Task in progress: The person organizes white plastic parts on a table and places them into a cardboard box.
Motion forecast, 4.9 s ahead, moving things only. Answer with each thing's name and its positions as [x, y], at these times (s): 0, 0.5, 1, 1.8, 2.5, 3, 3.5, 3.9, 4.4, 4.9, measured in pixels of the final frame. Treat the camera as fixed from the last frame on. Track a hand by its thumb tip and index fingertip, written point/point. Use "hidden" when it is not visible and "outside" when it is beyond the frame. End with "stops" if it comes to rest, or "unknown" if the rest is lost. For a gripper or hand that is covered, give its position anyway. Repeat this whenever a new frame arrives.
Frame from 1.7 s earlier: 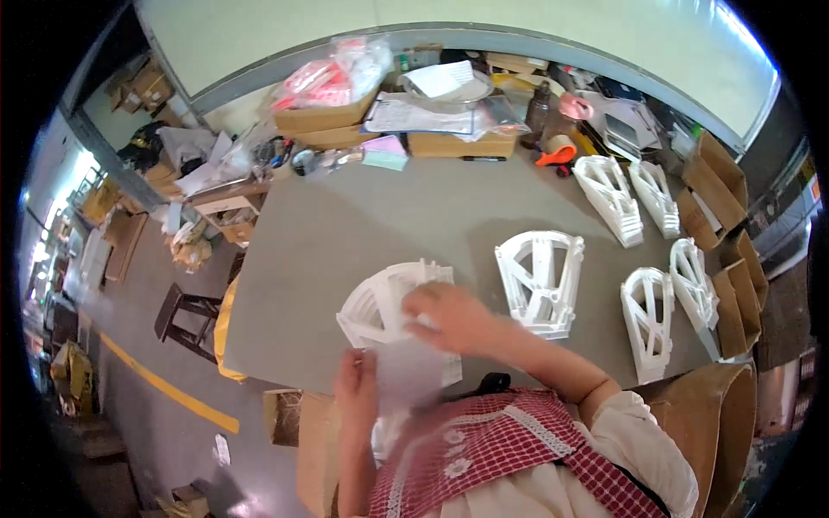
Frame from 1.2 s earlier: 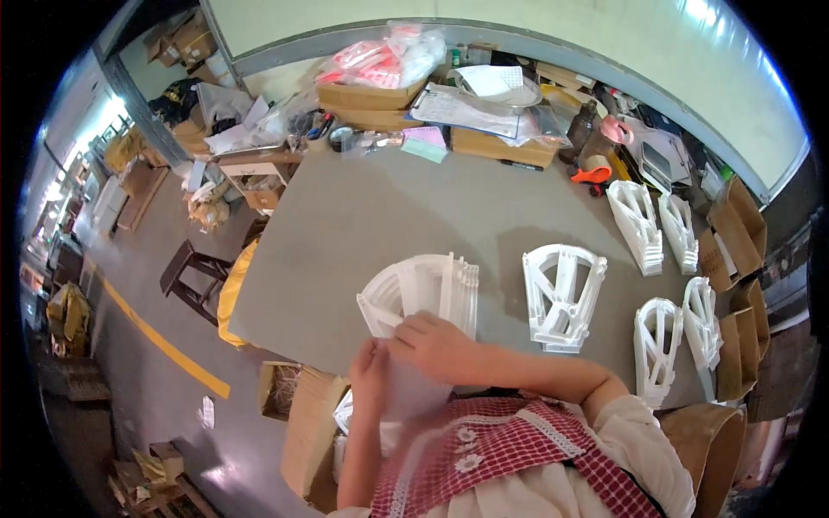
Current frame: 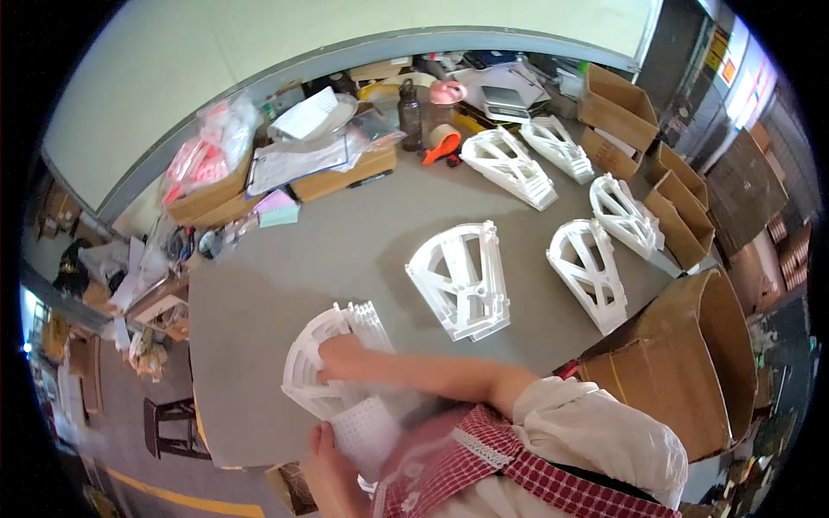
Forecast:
white sticker sheet: [367, 434] [341, 454] [345, 457] [338, 454] [350, 445] [351, 452] [337, 450] [342, 448] [367, 438] [355, 442]
white fan-shaped plastic part: [337, 369] [453, 279] [466, 275] hidden hidden hidden hidden hidden hidden hidden
white fan-shaped plastic part: hidden [344, 376] [344, 376] [443, 272] [460, 279] [460, 279] [460, 279] hidden hidden hidden
white fan-shaped plastic part: hidden hidden hidden [347, 377] [347, 377] [347, 377] [357, 314] [466, 276] stops
left hand: [322, 431]/[324, 425] [294, 451]/[299, 443] [294, 457]/[300, 451] [290, 447]/[305, 437] [307, 439]/[313, 429] [306, 442]/[313, 439] [301, 444]/[309, 429] [302, 443]/[307, 437] [319, 420]/[327, 420] [309, 440]/[318, 442]
right hand: [320, 378]/[333, 363] [441, 267]/[464, 265] [395, 294]/[409, 283] [435, 267]/[452, 269] [356, 341]/[350, 338] [329, 358]/[337, 346] [349, 310]/[372, 305] [448, 262]/[475, 256] [332, 415]/[319, 405] [340, 349]/[341, 346]

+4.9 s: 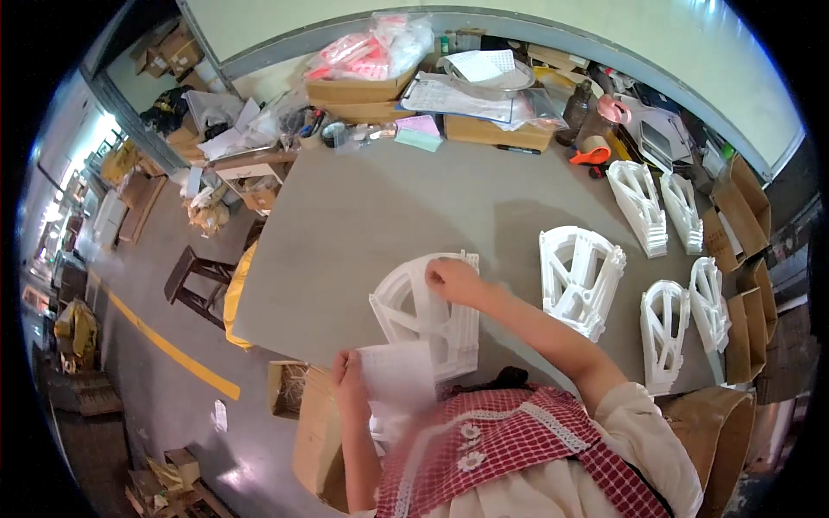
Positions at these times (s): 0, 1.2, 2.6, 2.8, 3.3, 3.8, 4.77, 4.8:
white sticker sheet: [398, 376] [369, 367] [407, 373] [396, 372] [393, 370] [359, 369] [416, 372] [416, 373]
white fan-shaped plastic part: [425, 317] [585, 276] hidden hidden hidden hidden hidden hidden
white fan-shaped plastic part: hidden hidden [429, 312] [429, 312] [429, 312] [545, 257] [589, 274] [589, 274]
left hand: [354, 352]/[362, 358] [322, 354]/[327, 346] [377, 346]/[377, 344] [371, 348]/[372, 345] [367, 349]/[368, 345] [325, 348]/[325, 338] [393, 344]/[391, 341] [391, 342]/[390, 340]
right hand: [428, 283]/[430, 281] [565, 259]/[585, 270] [426, 331]/[423, 321] [437, 303]/[437, 295] [424, 305]/[441, 298] [537, 250]/[553, 260] [440, 338]/[436, 328] [439, 337]/[435, 328]

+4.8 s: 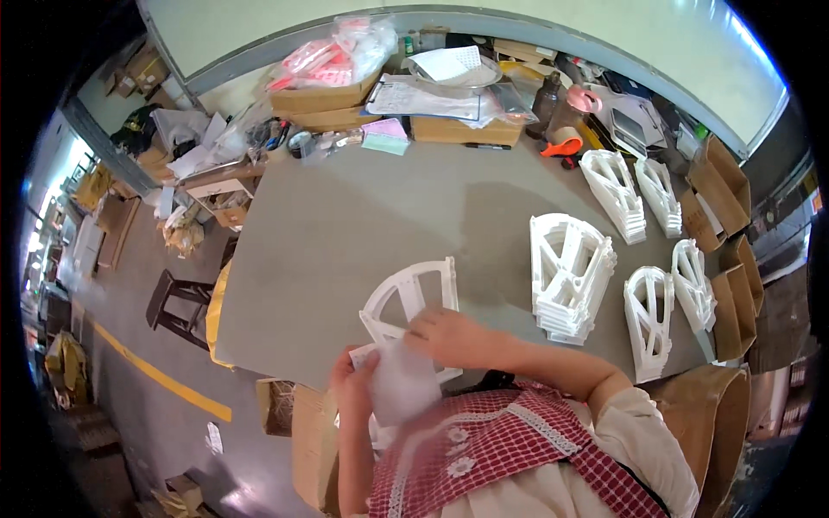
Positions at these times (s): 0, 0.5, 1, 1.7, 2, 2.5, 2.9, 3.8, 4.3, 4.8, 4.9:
white sticker sheet: [402, 382] [366, 370] [351, 361] [352, 358] [358, 359] [356, 358] [336, 359] [537, 255] stops
white fan-shaped plastic part: [412, 311] [412, 311] [411, 303] [571, 263] [571, 263] [571, 263] [571, 263] hidden hidden hidden hidden
white fan-shaped plastic part: hidden hidden hidden [419, 322] [419, 323] [416, 324] [454, 285] hidden hidden hidden hidden
left hand: [374, 354]/[372, 351] [341, 351]/[339, 344] [320, 353]/[327, 341] [318, 348]/[327, 340] [327, 350]/[324, 336] [324, 348]/[324, 337] [309, 350]/[317, 339] [507, 249]/[499, 243] [521, 272]/[516, 271] [530, 276]/[524, 274] [528, 277]/[524, 275]
right hand: [421, 345]/[416, 335] [413, 300]/[422, 296] [408, 288]/[431, 290] [488, 273]/[490, 268] [414, 306]/[409, 302] [430, 361]/[439, 348] [469, 325]/[476, 309] [575, 336]/[588, 319] [576, 346]/[586, 320] [578, 338]/[582, 324] [577, 338]/[581, 324]

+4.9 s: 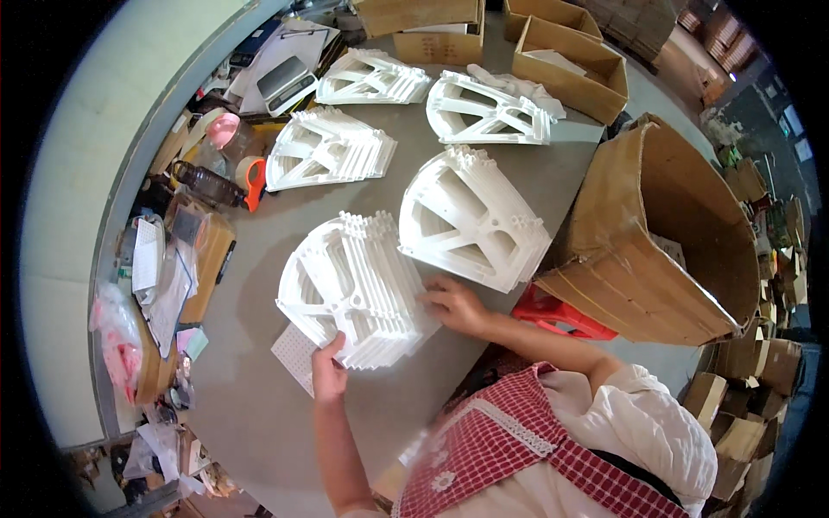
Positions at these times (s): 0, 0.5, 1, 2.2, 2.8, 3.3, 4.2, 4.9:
stack of white plastic parts: [354, 291] [356, 292] [355, 293] [359, 295] [361, 294] [365, 295] [365, 299] [378, 355]
left hand: [337, 334]/[341, 323] [342, 337]/[343, 326] [341, 340]/[350, 328] [357, 347]/[357, 335] [367, 352]/[361, 340] [368, 344]/[361, 325] [353, 345]/[343, 320] [371, 406]/[361, 383]
right hand: [431, 310]/[420, 299] [432, 310]/[423, 297] [432, 311]/[422, 299] [432, 319]/[418, 305] [438, 312]/[428, 290] [437, 318]/[431, 299] [420, 301]/[417, 288] [404, 371]/[406, 327]

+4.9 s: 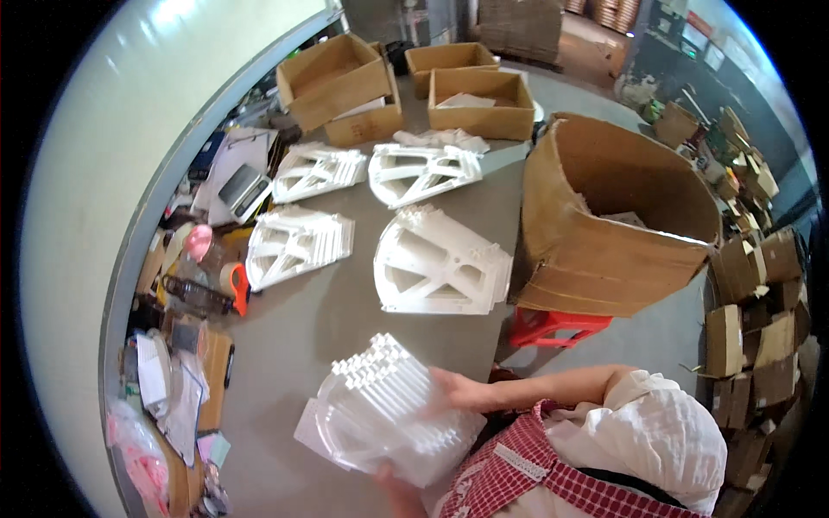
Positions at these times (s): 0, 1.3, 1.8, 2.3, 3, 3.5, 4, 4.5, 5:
stack of white plastic parts: [392, 414] [667, 87] [659, 113] [648, 96] [616, 199] [623, 216] [611, 239] [608, 235] [621, 231]
left hand: [404, 465]/[388, 448] [618, 109]/[592, 97] [620, 130]/[601, 122] [620, 123]/[603, 108] [608, 223]/[597, 220] [613, 241]/[607, 245] [598, 258]/[596, 263] [608, 241]/[594, 259] [590, 180]/[575, 186]
right hand: [419, 416]/[408, 380] [686, 117]/[659, 111] [688, 130]/[675, 130] [679, 111]/[664, 109] [637, 191]/[628, 199] [643, 192]/[636, 203] [632, 212]/[632, 228] [628, 233]/[629, 230] [605, 197]/[605, 199]

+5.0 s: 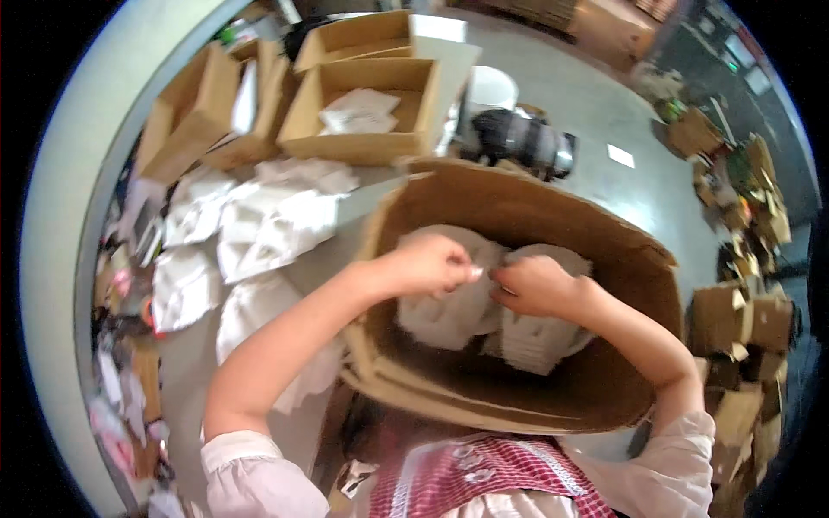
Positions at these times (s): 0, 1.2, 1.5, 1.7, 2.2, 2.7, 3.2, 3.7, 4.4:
stack of white plastic parts: hidden [281, 362] [259, 378] [228, 367] [299, 318] [490, 342] [498, 347] [510, 331] [572, 320]
left hand: [469, 281]/[458, 272] [256, 393]/[274, 385] [255, 406]/[275, 395] [246, 404]/[266, 388] [223, 386]/[241, 350] [312, 337]/[349, 280] [415, 309]/[440, 293] [517, 242]/[513, 240] [469, 205]/[468, 177]
right hand: [505, 295]/[510, 291] [285, 372]/[328, 328] [272, 395]/[301, 344] [245, 402]/[262, 331] [371, 476]/[404, 358] [710, 252]/[627, 317] [620, 267]/[553, 291] [588, 373]/[574, 364] [609, 362]/[604, 356]

